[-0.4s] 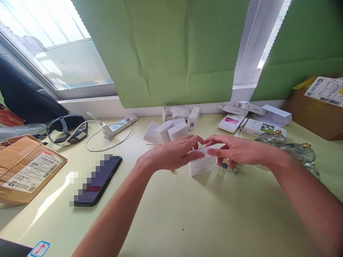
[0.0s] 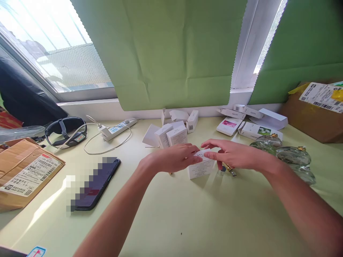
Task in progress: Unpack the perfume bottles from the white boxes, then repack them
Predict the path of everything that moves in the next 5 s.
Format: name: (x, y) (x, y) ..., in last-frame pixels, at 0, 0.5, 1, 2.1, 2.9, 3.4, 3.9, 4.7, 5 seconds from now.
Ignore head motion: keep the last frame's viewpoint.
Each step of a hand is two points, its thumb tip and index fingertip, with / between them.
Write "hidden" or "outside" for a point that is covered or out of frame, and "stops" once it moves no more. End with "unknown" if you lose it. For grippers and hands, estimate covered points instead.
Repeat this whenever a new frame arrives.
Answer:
small white perfume box with printed text: (202, 165) (201, 165) (201, 165) (181, 149) (180, 146) stops
white perfume box with pink picture: (229, 126) (229, 126) (229, 126) (229, 126) (229, 126) (229, 126) (229, 126) (233, 124) (220, 115)
round pink glass perfume bottle: hidden hidden (243, 158) (243, 158) (243, 158) (242, 154) (244, 154) (250, 154) (250, 154)
left hand: (203, 159)/(200, 158) (204, 158)/(197, 160) (204, 160)/(202, 150) (181, 143)/(183, 137) (208, 159)/(212, 151) (219, 180)/(229, 174) (211, 166)/(212, 162) (236, 135)/(226, 121) (230, 112)/(219, 105)
right hand: (205, 153)/(202, 149) (206, 153)/(202, 148) (216, 144)/(211, 136) (274, 107)/(273, 107) (257, 132)/(252, 123) (245, 160)/(232, 140) unknown

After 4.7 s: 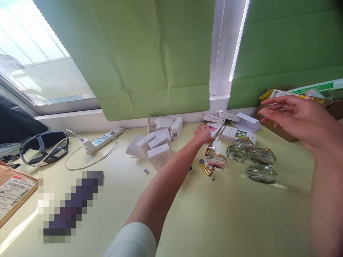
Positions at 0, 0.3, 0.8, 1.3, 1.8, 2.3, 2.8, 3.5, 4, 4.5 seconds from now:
white perfume box with pink picture: (214, 129) (200, 122) (198, 145) (190, 176) (189, 195) (192, 193) stops
plain white cardboard box liner: (135, 146) (135, 146) (135, 146) (135, 146) (137, 145) (127, 118) (208, 153) (204, 159) (204, 166) (205, 167)
left hand: (217, 140)/(208, 127) (208, 120)/(199, 113) (194, 127)/(188, 137) (155, 128)/(152, 129) (136, 142)/(131, 136) (124, 119)/(125, 111) (185, 151)/(192, 152) (191, 156)/(198, 136) (189, 159)/(198, 139) (188, 157)/(200, 139)
right hand: (259, 112)/(261, 105) (243, 116)/(244, 108) (204, 158)/(194, 140) (202, 192)/(185, 171) (194, 197)/(190, 188) (195, 166)/(192, 153) (204, 128)/(193, 127) (196, 138)/(192, 123) (199, 132)/(191, 124) (199, 132)/(190, 126)

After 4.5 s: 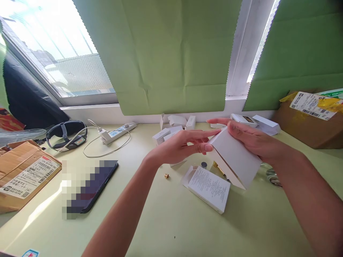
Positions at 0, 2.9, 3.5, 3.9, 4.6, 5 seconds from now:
white perfume box with pink picture: (208, 188) (201, 177) (203, 181) (204, 182) (202, 179) (202, 170)
plain white cardboard box liner: (235, 157) (214, 148) (208, 157) (205, 156) (201, 156) (208, 159)
left hand: (212, 149)/(224, 132) (200, 176)/(206, 165) (196, 185)/(202, 173) (198, 186)/(201, 176) (200, 181)/(200, 166) (199, 186)/(209, 145)
right hand: (225, 124)/(210, 121) (228, 158)/(225, 162) (219, 164)/(210, 152) unknown

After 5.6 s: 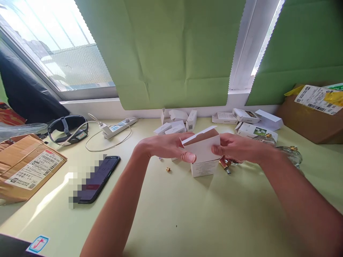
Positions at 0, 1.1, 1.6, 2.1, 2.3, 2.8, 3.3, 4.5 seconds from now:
white perfume box with pink picture: (204, 166) (202, 163) (202, 160) (211, 172) (212, 175) (211, 174) (209, 173) (200, 163)
plain white cardboard box liner: (202, 146) (201, 143) (202, 144) (209, 166) (211, 170) (208, 168) (207, 166) (199, 152)
left hand: (200, 162)/(203, 147) (197, 144)/(204, 142) (201, 146)/(204, 144) (207, 191)/(220, 166) (209, 195)/(219, 171) (204, 182)/(212, 175) (202, 179)/(214, 170) (193, 151)/(206, 145)
right hand: (210, 153)/(198, 146) (213, 148)/(213, 146) (216, 153)/(218, 153) (223, 168)/(217, 168) (224, 169)/(219, 174) (226, 167)/(225, 179) (223, 165)/(219, 172) (229, 135)/(228, 131)

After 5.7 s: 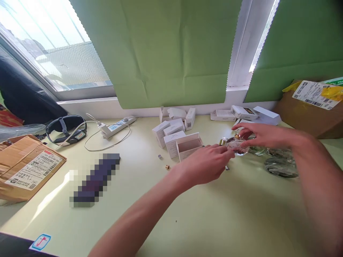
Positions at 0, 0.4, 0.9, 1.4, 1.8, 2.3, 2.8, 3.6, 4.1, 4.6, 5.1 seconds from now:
round pink glass perfume bottle: (237, 146) (247, 144) (245, 146) (235, 154) (231, 154) stops
left hand: (226, 164)/(235, 161) (240, 177)/(231, 165) (224, 167)/(230, 167) (234, 154)/(233, 153) (232, 151)/(236, 150) (231, 151)/(234, 148) (234, 152)/(237, 149) (234, 154)/(239, 148) (235, 153)/(241, 144) stops
right hand: (240, 142)/(232, 131) (251, 138)/(242, 127) (249, 142)/(239, 131) (239, 155)/(231, 151) (235, 158)/(231, 152) (235, 161)/(224, 151) (236, 161)/(225, 153) (236, 158)/(226, 151) (233, 154)/(232, 148) stops

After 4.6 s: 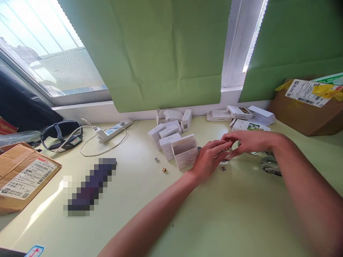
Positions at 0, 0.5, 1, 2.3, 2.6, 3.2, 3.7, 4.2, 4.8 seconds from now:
tiny gold spray nozzle: hidden hidden hidden (208, 124) (213, 129) (230, 146) (231, 145) (231, 147) hidden
left hand: (230, 153)/(236, 144) (230, 155)/(235, 144) (229, 154)/(235, 145) (197, 120)/(203, 115) (220, 136)/(227, 129) (228, 154)/(227, 143) (229, 158)/(228, 142) (230, 158)/(229, 143) (229, 158)/(236, 146)
right hand: (228, 156)/(229, 151) (230, 157)/(228, 151) (229, 156)/(228, 150) (206, 125)/(205, 123) unknown

